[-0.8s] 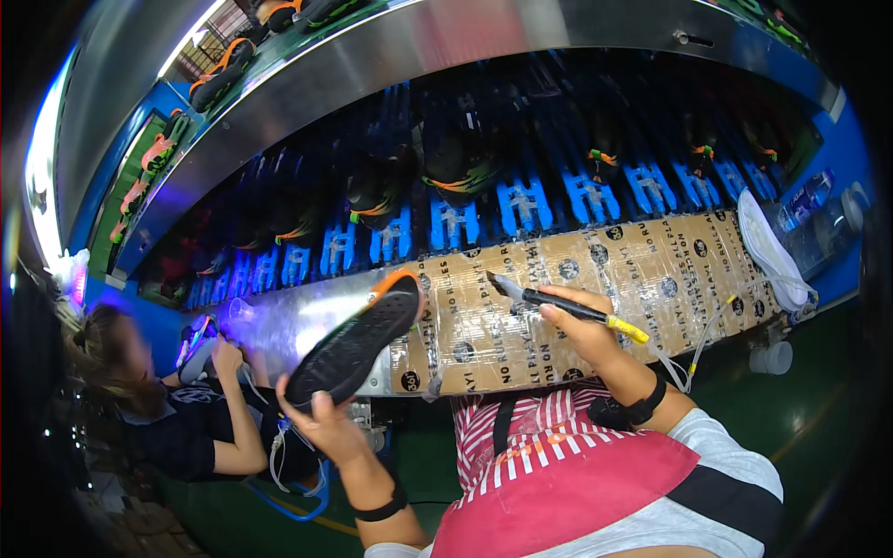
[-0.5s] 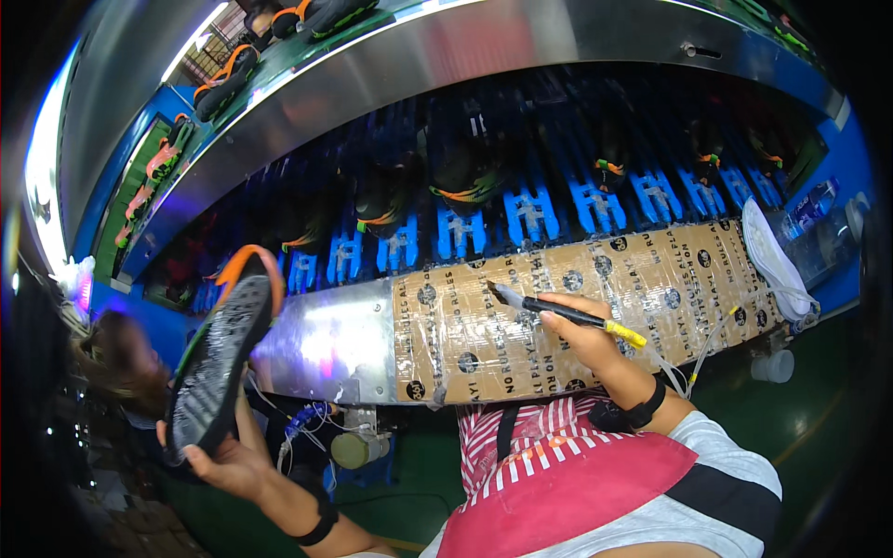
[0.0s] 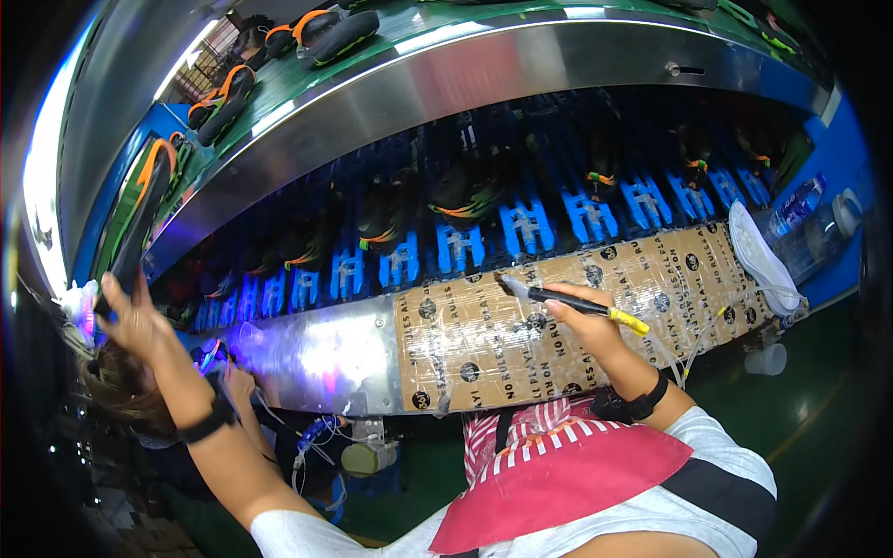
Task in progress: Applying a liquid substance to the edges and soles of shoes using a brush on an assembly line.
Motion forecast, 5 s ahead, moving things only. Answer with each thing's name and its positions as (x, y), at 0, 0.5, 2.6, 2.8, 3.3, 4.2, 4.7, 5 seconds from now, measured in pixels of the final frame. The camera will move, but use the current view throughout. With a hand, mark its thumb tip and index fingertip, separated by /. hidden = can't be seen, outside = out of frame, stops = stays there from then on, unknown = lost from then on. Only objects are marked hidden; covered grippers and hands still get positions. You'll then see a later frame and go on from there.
black and yellow glue brush: (572, 303) (554, 291) (527, 256) (541, 261) (572, 282) (587, 314) (587, 320) (586, 324)
black sole with orange rim: (141, 223) (176, 170) (171, 159) stops
black sole with green side and coral heel: hidden hidden (139, 198) (118, 219) (215, 389) (422, 363) (433, 367) (434, 374)
left hand: (108, 277)/(105, 287) (175, 193)/(160, 215) (126, 246)/(128, 243) (103, 274)/(102, 270) (189, 511)/(170, 505) (392, 407)/(425, 385) (412, 394)/(456, 374) (416, 392)/(458, 370)
right hand: (549, 307)/(545, 288) (535, 298)/(531, 281) (506, 261)/(506, 243) (517, 266)/(515, 246) (553, 291)/(549, 270) (571, 319)/(566, 297) (571, 327)/(566, 304) (568, 333)/(563, 311)

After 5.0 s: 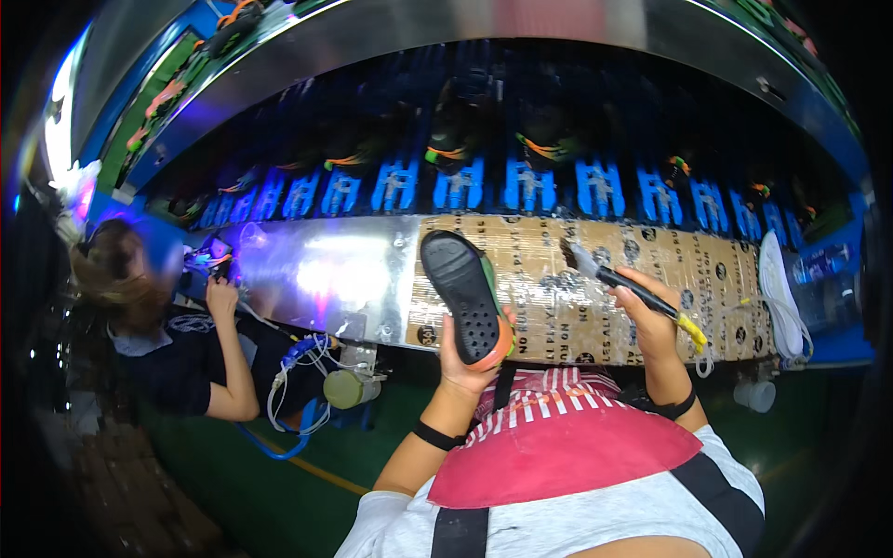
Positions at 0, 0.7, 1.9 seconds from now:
black and yellow glue brush: (635, 290) (535, 318) (512, 374)
black sole with green side and coral heel: (467, 300) (479, 299) (439, 275)
left hand: (444, 313)/(492, 301) (479, 311)/(513, 304) (437, 316)/(478, 301)
right hand: (617, 293)/(617, 271) (519, 303)/(522, 279) (494, 360)/(491, 341)

